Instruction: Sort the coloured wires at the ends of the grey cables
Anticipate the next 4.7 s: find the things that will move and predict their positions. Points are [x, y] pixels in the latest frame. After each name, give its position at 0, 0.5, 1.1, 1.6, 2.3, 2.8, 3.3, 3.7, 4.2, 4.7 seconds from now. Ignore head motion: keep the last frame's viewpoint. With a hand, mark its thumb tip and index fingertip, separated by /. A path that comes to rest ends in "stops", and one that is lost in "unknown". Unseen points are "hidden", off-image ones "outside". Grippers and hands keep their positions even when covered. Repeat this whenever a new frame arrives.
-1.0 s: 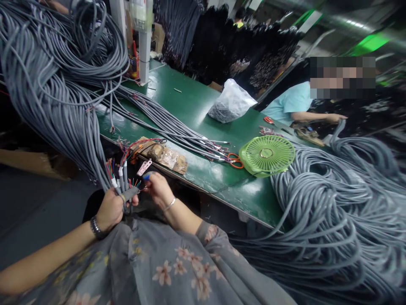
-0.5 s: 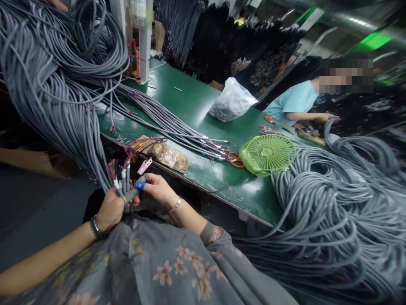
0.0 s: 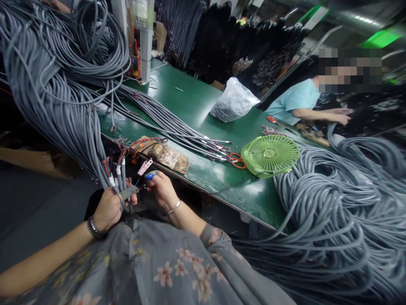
bunch of grey cables with coloured wire ends: [119, 186] [120, 178] [122, 185] [119, 185] [120, 177] [121, 183] [126, 185] [123, 183] [118, 184] [118, 185]
left hand: [140, 188]/[132, 191] [141, 180]/[134, 181] [143, 192]/[131, 196] [141, 190]/[130, 195] [142, 181]/[135, 181] [141, 188]/[134, 191] [143, 194]/[137, 199] [145, 192]/[132, 196] [141, 191]/[129, 195] [140, 190]/[128, 196]
right hand: [143, 173]/[148, 179] [144, 153]/[141, 167] [133, 184]/[137, 184] [132, 180]/[139, 184] [148, 152]/[139, 165] [142, 166]/[140, 179] [142, 177]/[144, 185] [135, 185]/[142, 186] [133, 182]/[139, 184] [130, 183]/[140, 184]

